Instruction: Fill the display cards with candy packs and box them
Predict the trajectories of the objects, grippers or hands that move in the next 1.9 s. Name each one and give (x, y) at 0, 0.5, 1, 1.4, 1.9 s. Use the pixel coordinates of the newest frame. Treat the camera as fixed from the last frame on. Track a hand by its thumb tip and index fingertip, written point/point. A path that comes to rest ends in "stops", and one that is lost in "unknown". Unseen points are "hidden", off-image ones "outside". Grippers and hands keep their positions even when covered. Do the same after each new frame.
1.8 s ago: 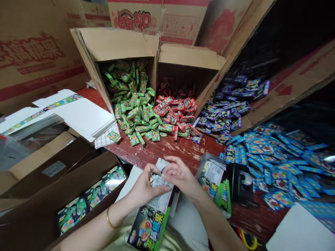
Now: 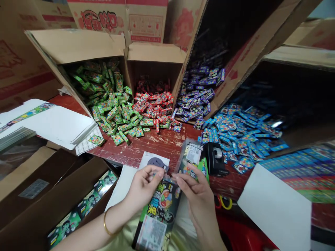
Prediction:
left hand: (165, 172)/(164, 172) (171, 176)/(169, 180) (171, 173)/(167, 180) (174, 186)/(165, 177) (173, 186)/(163, 176)
right hand: (179, 178)/(188, 165) (184, 181)/(187, 169) (181, 186)/(184, 175) (176, 174)/(178, 178) (169, 177)/(171, 174)

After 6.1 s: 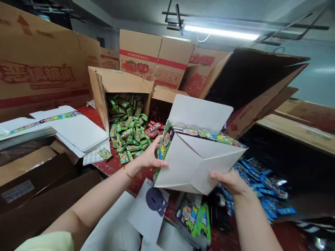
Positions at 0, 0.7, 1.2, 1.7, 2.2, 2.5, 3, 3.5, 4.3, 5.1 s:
filled green and white display box: (196, 153) (177, 157) (176, 159) (177, 159) (176, 158) (176, 159) (176, 162) (177, 164) (175, 160) (173, 159)
left hand: (167, 164)/(169, 137) (167, 155)/(168, 136) (166, 155)/(170, 141) (171, 129)/(176, 135) (172, 142)/(174, 135) (170, 143)/(172, 136) (177, 156)/(175, 141) (185, 167)/(184, 148) (187, 163)/(181, 141) (228, 225)/(232, 219)

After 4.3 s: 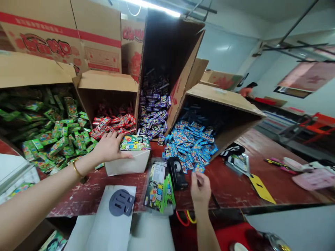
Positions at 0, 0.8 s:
left hand: (133, 155)/(125, 133) (182, 188)/(183, 181)
right hand: (186, 174)/(187, 172) (189, 183)/(186, 179)

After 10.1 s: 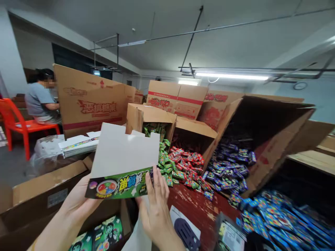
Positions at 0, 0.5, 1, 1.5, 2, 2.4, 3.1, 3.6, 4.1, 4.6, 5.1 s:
empty foldable green and white display box: (125, 164) (102, 213) (94, 227) (107, 225) (106, 232) (104, 236) (106, 228) (102, 211) (87, 233) (89, 237) (90, 224)
right hand: (146, 199)/(153, 177) (110, 182)/(117, 196) (83, 220)/(89, 239) (94, 221)/(97, 239) (95, 224)/(94, 238) (97, 222)/(95, 236) (130, 191)/(129, 190) (131, 187)/(126, 183) (113, 206)/(114, 192) (118, 208)/(115, 200) (121, 209)/(115, 200)

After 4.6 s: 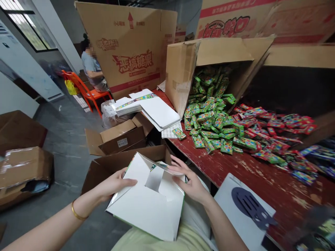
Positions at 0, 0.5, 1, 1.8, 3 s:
empty foldable green and white display box: (148, 197) (147, 193) (197, 168) (184, 167) (196, 179)
left hand: (137, 180)/(137, 174) (139, 182)/(141, 167) unknown
right hand: (175, 176)/(169, 166) (183, 186)/(171, 170) (285, 151)/(264, 142) (194, 168)/(190, 154) (218, 172)/(225, 159)

